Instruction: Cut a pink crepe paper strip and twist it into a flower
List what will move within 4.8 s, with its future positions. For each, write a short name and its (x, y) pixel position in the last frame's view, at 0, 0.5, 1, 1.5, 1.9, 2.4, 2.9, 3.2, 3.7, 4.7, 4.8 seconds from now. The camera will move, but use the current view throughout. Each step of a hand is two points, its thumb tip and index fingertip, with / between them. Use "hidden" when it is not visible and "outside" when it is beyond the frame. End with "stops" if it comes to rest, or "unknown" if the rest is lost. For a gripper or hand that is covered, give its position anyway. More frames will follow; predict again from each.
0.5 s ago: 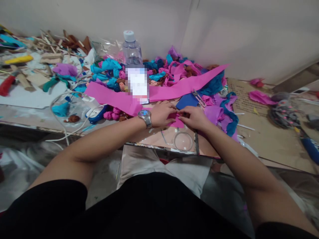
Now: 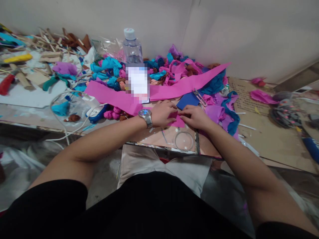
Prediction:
left hand: (176, 120)/(178, 114) (176, 120)/(179, 114) (176, 120)/(179, 115) (175, 120)/(179, 115) (175, 120)/(179, 114) (175, 120)/(179, 114) (175, 120)/(178, 114) (175, 120)/(178, 114) (176, 118)/(177, 117) (179, 112)/(182, 101) (178, 111)/(181, 104)
right hand: (181, 116)/(176, 115) (183, 116)/(176, 116) (186, 115)/(178, 114) (186, 116)/(181, 119) (186, 116)/(179, 116) (186, 116)/(180, 117) (187, 116)/(183, 119) (186, 116)/(180, 116) (184, 114)/(180, 114) (180, 112)/(180, 105) (180, 113)/(179, 105)

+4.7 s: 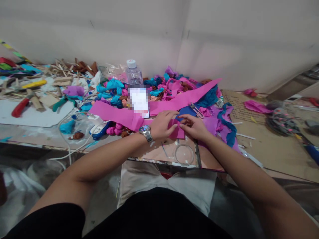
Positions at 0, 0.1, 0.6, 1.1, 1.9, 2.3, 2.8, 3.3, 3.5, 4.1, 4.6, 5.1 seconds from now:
left hand: (177, 125)/(180, 115) (176, 125)/(179, 117) (177, 121)/(178, 122) (177, 121)/(178, 122) (176, 121)/(177, 123) (175, 122)/(177, 123) (175, 120)/(176, 122) (171, 119)/(176, 120) (170, 119)/(176, 120) (174, 120)/(176, 120) (176, 123)/(178, 120) (174, 119)/(176, 118)

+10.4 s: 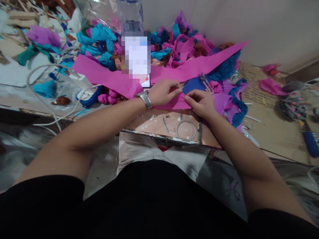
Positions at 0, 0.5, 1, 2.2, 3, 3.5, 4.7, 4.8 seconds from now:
right hand: (183, 97)/(186, 101) (184, 98)/(184, 101) (184, 99)/(182, 98) (185, 98)/(184, 93) (185, 97)/(183, 95) (185, 97)/(184, 95) (185, 97)/(185, 100) (186, 97)/(185, 100)

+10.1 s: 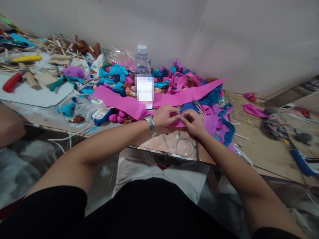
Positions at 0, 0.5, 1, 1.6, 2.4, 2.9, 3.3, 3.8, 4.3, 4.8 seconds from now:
right hand: (180, 117)/(182, 119) (182, 117)/(182, 119) (182, 117)/(182, 118) (182, 117)/(182, 117) (182, 117)/(182, 117) (182, 117)/(183, 119) (185, 115)/(185, 117) (186, 114)/(186, 116) (183, 117)/(182, 115) (184, 116)/(183, 116)

